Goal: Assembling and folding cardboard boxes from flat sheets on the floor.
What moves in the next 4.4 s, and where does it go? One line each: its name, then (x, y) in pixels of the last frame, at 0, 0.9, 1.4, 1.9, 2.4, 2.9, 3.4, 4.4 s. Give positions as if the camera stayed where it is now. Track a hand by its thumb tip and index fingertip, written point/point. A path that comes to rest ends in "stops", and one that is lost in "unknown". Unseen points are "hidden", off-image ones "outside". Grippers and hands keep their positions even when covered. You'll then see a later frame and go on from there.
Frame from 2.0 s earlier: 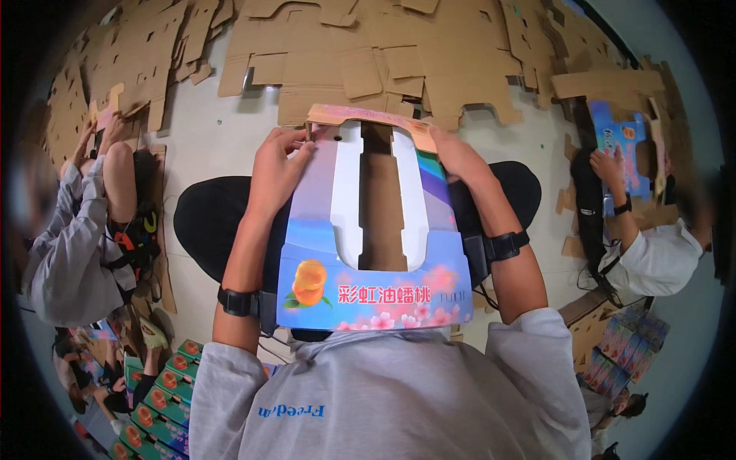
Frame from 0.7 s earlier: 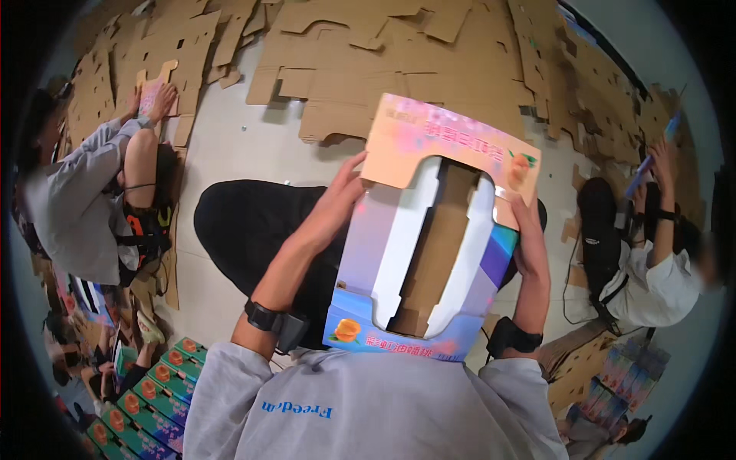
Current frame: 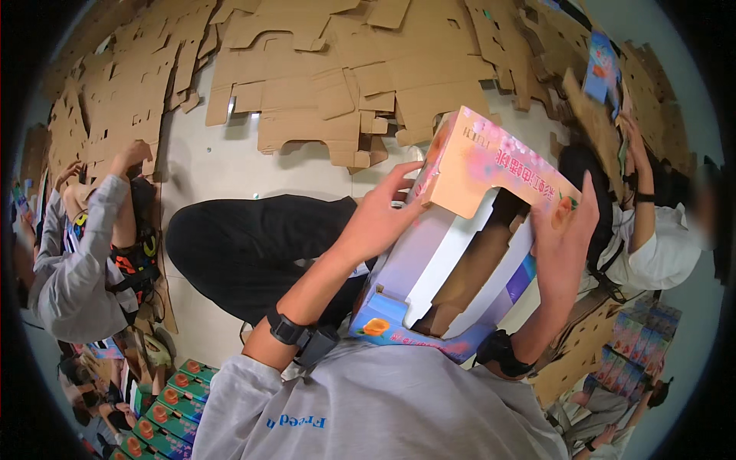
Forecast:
colorful printed peach box: (469, 236) (467, 239) (461, 249) (468, 251) (457, 243) (480, 251) (470, 254) (471, 343)
left hand: (430, 198)/(421, 167) (446, 241)/(430, 176) (450, 253)/(425, 178) (441, 259)/(422, 178) (399, 274)/(392, 239) (416, 342)/(406, 251) (409, 316)/(405, 244) (324, 191)/(325, 176)
right hand: (536, 210)/(568, 179) (461, 212)/(449, 191) (437, 225)/(440, 188) (406, 220)/(414, 153) (535, 216)/(551, 181) (554, 241)/(567, 225) (557, 248)/(548, 235) (538, 328)/(536, 328)

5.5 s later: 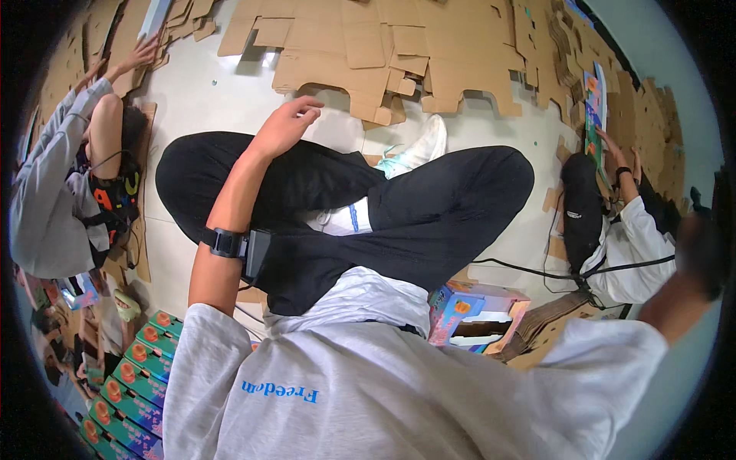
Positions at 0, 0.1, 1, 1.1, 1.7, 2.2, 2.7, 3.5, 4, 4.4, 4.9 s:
flat die-cut cardboard sheet: hidden hidden (423, 37) (423, 37) (423, 37) (417, 27) (442, 19) (503, 90) stops
left hand: (317, 112)/(320, 106) (316, 112)/(321, 106) (327, 125)/(329, 119) (325, 134)/(330, 127) (346, 85)/(342, 73) (365, 55)/(372, 72) (357, 79)/(359, 106) (323, 27)/(326, 29) (315, 7)/(320, 5) (375, 41)/(375, 35) (282, 120)/(278, 97)
right hand: (590, 159)/(574, 153) (589, 141)/(583, 144) (508, 269)/(502, 275) (546, 209)/(539, 216) (413, 66)/(415, 66) (394, 74)/(399, 66) (447, 48)/(442, 49) (393, 100)/(394, 90) (389, 113)/(392, 95) (396, 99)/(404, 71) (412, 74)/(405, 52)

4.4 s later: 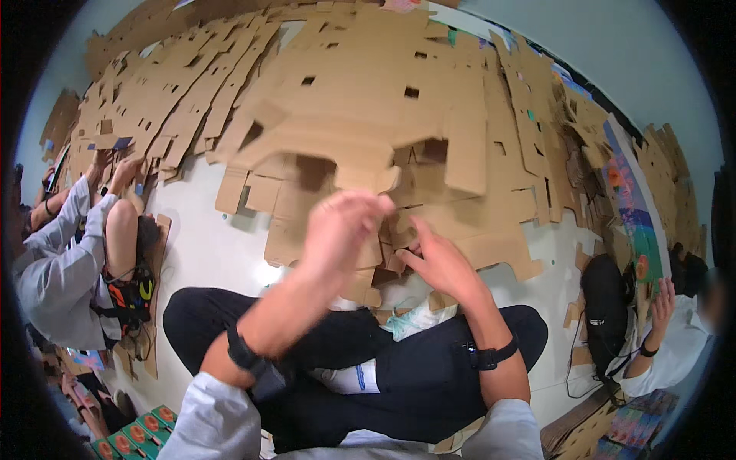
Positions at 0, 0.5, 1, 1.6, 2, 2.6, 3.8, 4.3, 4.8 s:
flat die-cut cardboard sheet: (360, 90) (367, 122) (379, 130) (386, 151) (440, 212) (435, 224) (425, 236) (387, 246) (387, 246)
left hand: (375, 207)/(374, 198) (288, 276)/(284, 249) (288, 191)/(285, 163) (302, 261)/(324, 228) (310, 259)/(322, 215) (307, 232)/(330, 206) (264, 182)/(258, 189) (293, 166)/(284, 180) (301, 168)/(282, 190)
right hand: (403, 258)/(411, 222) (418, 231)/(410, 206) (446, 229)/(458, 225) (503, 230)/(513, 225) (522, 223)/(518, 222) (529, 231)/(520, 212) (488, 224)/(482, 223) (483, 229)/(481, 228) (454, 242)/(461, 231)

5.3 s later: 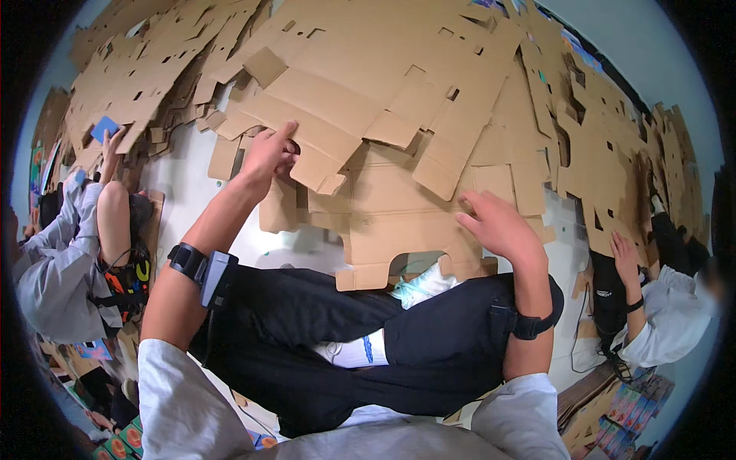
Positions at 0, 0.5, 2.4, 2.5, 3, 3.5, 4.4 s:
flat die-cut cardboard sheet: (374, 63) (384, 79) (389, 102) (387, 102) (384, 111) (382, 114) (378, 113)
left hand: (294, 122)/(287, 144) (342, 164)/(330, 184) (369, 223)/(382, 250) (369, 219)/(382, 247) (374, 223)/(384, 249) (397, 274)/(388, 294) (369, 229)/(375, 193)
right hand: (461, 218)/(467, 204) (478, 217)/(490, 222) (483, 190)/(488, 173) (480, 186)/(486, 170) (461, 200)/(472, 151) (439, 217)/(433, 160) (464, 205)/(461, 205)

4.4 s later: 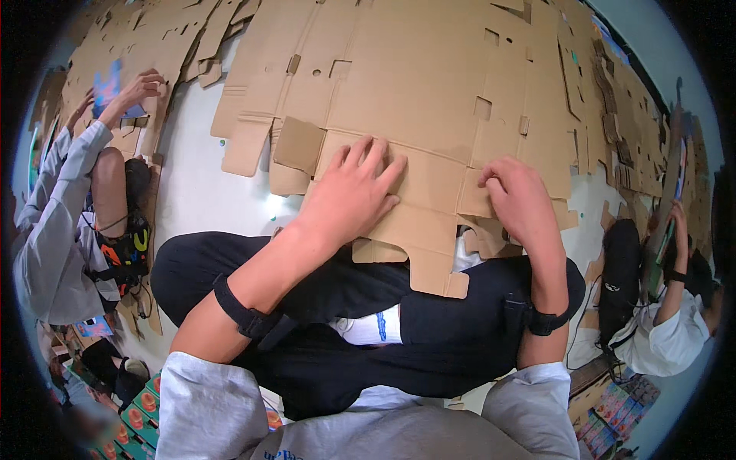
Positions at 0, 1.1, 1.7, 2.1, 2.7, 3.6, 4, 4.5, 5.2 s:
flat die-cut cardboard sheet: (408, 71) (413, 75) (414, 75) (413, 78) (435, 83) (433, 87) (433, 88) (434, 92) (433, 97)
left hand: (390, 196)/(399, 157) (362, 183)/(391, 153) (366, 203)/(387, 184) (347, 202)/(359, 177) (315, 167)/(301, 140) (320, 157)/(301, 131) (320, 158)/(298, 140) stops
right hand: (494, 179)/(490, 179) (474, 202)/(477, 176) (473, 201)/(475, 172) (480, 189)/(482, 169) (516, 167)/(522, 150) (504, 163)/(518, 141) (498, 171)/(513, 145) (494, 176)/(509, 148) (493, 178)/(507, 150)

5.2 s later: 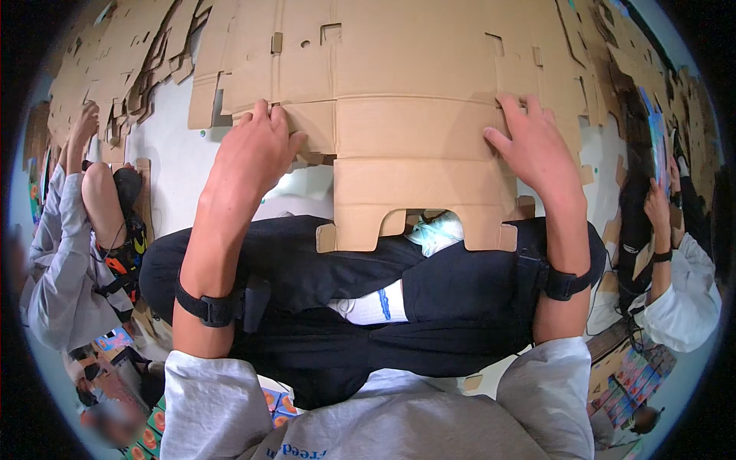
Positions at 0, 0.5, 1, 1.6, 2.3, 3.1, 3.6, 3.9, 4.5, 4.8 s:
flat die-cut cardboard sheet: (412, 46) (413, 44) (413, 42) (411, 43) (410, 45) (410, 31) (413, 31) (421, 19) (440, 30) (442, 31)
left hand: (299, 135)/(272, 121) (298, 134)/(273, 120) (299, 133)/(272, 119) (297, 133)/(271, 118) (398, 262)/(391, 228) (337, 196)/(343, 182) (323, 183)/(316, 181) (309, 148)/(301, 102) (335, 140)/(362, 104) (327, 143)/(339, 125)
right hand: (494, 131)/(507, 99) (494, 131)/(505, 101) (492, 130)/(504, 104) (491, 130)/(502, 102) (492, 131)/(502, 102) (489, 127)/(505, 102) (498, 141)/(494, 122) (543, 111)/(539, 111) (550, 94)/(552, 83) (571, 126)/(565, 124)

